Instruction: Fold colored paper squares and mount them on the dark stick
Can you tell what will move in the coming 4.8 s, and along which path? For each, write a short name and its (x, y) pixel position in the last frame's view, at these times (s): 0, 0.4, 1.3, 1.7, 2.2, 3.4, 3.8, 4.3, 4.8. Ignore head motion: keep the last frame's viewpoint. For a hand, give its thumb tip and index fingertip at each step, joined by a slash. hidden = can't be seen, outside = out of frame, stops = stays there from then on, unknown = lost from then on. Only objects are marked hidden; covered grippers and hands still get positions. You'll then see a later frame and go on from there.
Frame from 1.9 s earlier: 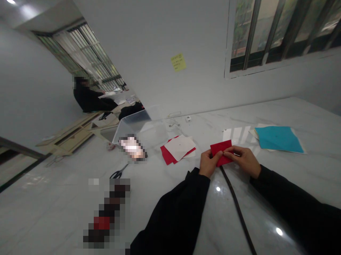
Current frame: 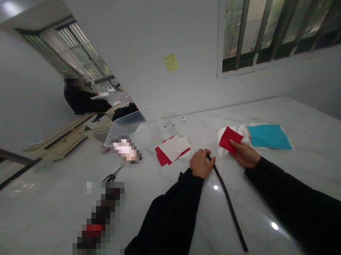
red paper square: (231, 140) (230, 141) (246, 132) (241, 140) (244, 141) (230, 157) (228, 152) (224, 159) (222, 157)
dark stick: (229, 200) (206, 190) (233, 154) (239, 172) (219, 158) (203, 192) (199, 197) (196, 189) (200, 180)
left hand: (215, 158)/(211, 154) (218, 162)/(217, 153) (246, 173)/(259, 178) (256, 205)/(261, 208) (210, 163)/(220, 157) (196, 145)/(200, 148) (210, 152)/(210, 146) (208, 154)/(210, 148) (214, 158)/(216, 153)
right hand: (229, 140)/(227, 140) (228, 141)/(227, 141) (244, 135)/(240, 139) (240, 143)/(238, 142) (242, 143)/(238, 144) (230, 158)/(226, 155) (227, 153)/(222, 150) (223, 159)/(222, 159) (223, 155)/(222, 156)

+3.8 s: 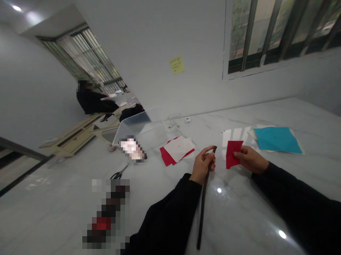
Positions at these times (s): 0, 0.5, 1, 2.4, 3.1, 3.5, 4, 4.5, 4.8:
red paper square: (234, 154) (230, 160) (227, 158) (227, 158) (232, 151) (232, 151) (231, 151) (231, 150) (227, 146)
dark stick: (203, 197) (200, 189) (204, 180) (203, 190) (205, 188) (205, 191) (206, 193) (207, 194) (207, 189)
left hand: (215, 153)/(215, 147) (213, 155)/(215, 149) (219, 159)/(221, 154) (221, 165)/(226, 160) (223, 165)/(224, 159) (223, 165)/(224, 158) (224, 166)/(225, 159) (223, 165)/(224, 159) (220, 162)/(221, 155)
right hand: (233, 154)/(228, 151) (228, 160)/(227, 161) (228, 156)/(227, 157) (227, 159)/(224, 156) (233, 151)/(229, 150) (232, 151)/(228, 148) (232, 151)/(228, 149) (231, 150)/(228, 148) (232, 147)/(229, 141)

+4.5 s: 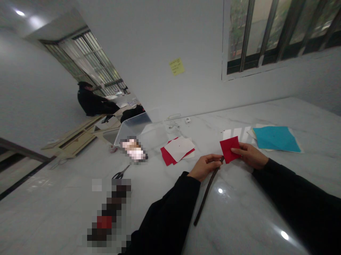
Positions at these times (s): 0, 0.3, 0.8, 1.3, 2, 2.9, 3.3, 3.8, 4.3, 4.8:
red paper square: (230, 149) (227, 145) (218, 138) (221, 140) (226, 143) (220, 140) (226, 144) (220, 140) (225, 143) (221, 141)
dark stick: (207, 192) (207, 187) (207, 182) (209, 184) (208, 187) (209, 184) (208, 187) (209, 184) (207, 187) (208, 184)
small metal pin: hidden (227, 144) (219, 138) (222, 140) (226, 143) (220, 140) (226, 143) (221, 140) (226, 143) (222, 141)
left hand: (223, 164)/(224, 158) (220, 161)/(220, 154) (215, 153)/(213, 148) (217, 156)/(216, 151) (220, 160)/(219, 154) (216, 155)/(214, 150) (220, 160)/(219, 154) (216, 155)/(214, 151) (220, 159)/(219, 154) (217, 156)/(216, 151)
right hand: (231, 149)/(227, 147) (231, 147)/(228, 140) (227, 149)/(232, 163) (233, 142)/(234, 139) (233, 143)/(233, 143) (232, 145)/(232, 152) (231, 146)/(230, 144) (233, 144)/(232, 153) (231, 146)/(229, 144) (233, 145)/(234, 152)

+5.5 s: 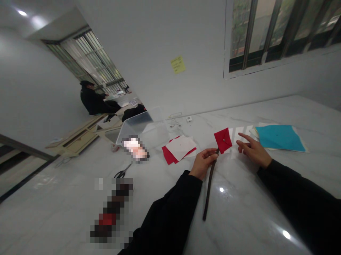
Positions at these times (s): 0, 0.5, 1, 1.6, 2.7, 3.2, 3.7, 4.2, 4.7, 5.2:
red paper square: (223, 140) (223, 140) (222, 139) (226, 142) (226, 141) (227, 143) (230, 144) (222, 138) (215, 133) (220, 139)
dark stick: (209, 183) (210, 184) (211, 183) (210, 185) (209, 183) (209, 183) (209, 184) (210, 182) (218, 185) (228, 197)
small metal pin: (224, 140) (224, 139) (223, 139) (227, 141) (226, 141) (228, 142) (230, 143) (223, 138) (215, 132) (220, 139)
right hand: (237, 141)/(236, 136) (236, 141)/(236, 137) (235, 143)/(234, 143) (236, 143)/(236, 135) (233, 145)/(231, 140) (234, 145)/(233, 134) (234, 145)/(234, 132) (230, 149)/(234, 163) (227, 152)/(226, 160) (219, 167)/(220, 174)

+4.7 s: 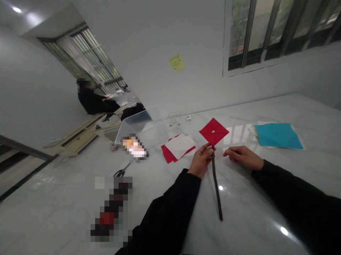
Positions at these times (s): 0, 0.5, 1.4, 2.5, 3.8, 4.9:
red paper square: (214, 132) (219, 138) (212, 148) (219, 145) (210, 142) (220, 147)
dark stick: (216, 183) (227, 195) (231, 206) (245, 201) stops
small metal pin: (214, 131) (219, 138) (212, 148) hidden hidden hidden
left hand: (214, 150)/(212, 144) (217, 156)/(216, 147) (212, 149)/(213, 148) (212, 148)/(215, 146) (205, 143)/(205, 144) (218, 153)/(214, 143)
right hand: (225, 151)/(225, 158) (217, 166)/(218, 173) (220, 154)/(219, 158) (224, 149)/(225, 154) (233, 144)/(230, 140) (223, 148)/(228, 129)

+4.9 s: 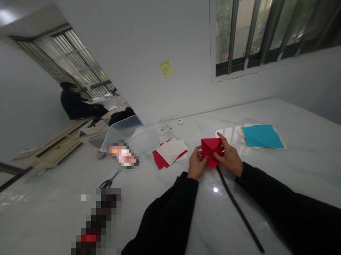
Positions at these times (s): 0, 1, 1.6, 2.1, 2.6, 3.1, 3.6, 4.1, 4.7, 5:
red paper square: (212, 151) (210, 146) (209, 146) (209, 145) (209, 149) (198, 146) (166, 151) stops
blue paper square: (262, 136) (262, 136) (262, 136) (262, 136) (262, 136) (262, 136) (262, 136) (262, 136) (258, 132) (255, 133)
left hand: (210, 156)/(206, 147) (200, 152)/(199, 149) (205, 153)/(200, 147) (200, 153)/(198, 144) (197, 153)/(197, 143) (188, 143)/(190, 137) (181, 154)/(180, 146) (203, 149)/(207, 146) (200, 153)/(206, 152) (199, 152)/(204, 151)
right hand: (214, 152)/(218, 133) (222, 147)/(218, 139) (221, 148)/(216, 141) (221, 144)/(219, 136) (220, 145)/(217, 140) (220, 143)/(216, 139) (219, 147)/(215, 146) (236, 135)/(233, 134) (247, 139)/(249, 132) (255, 132)/(256, 131)

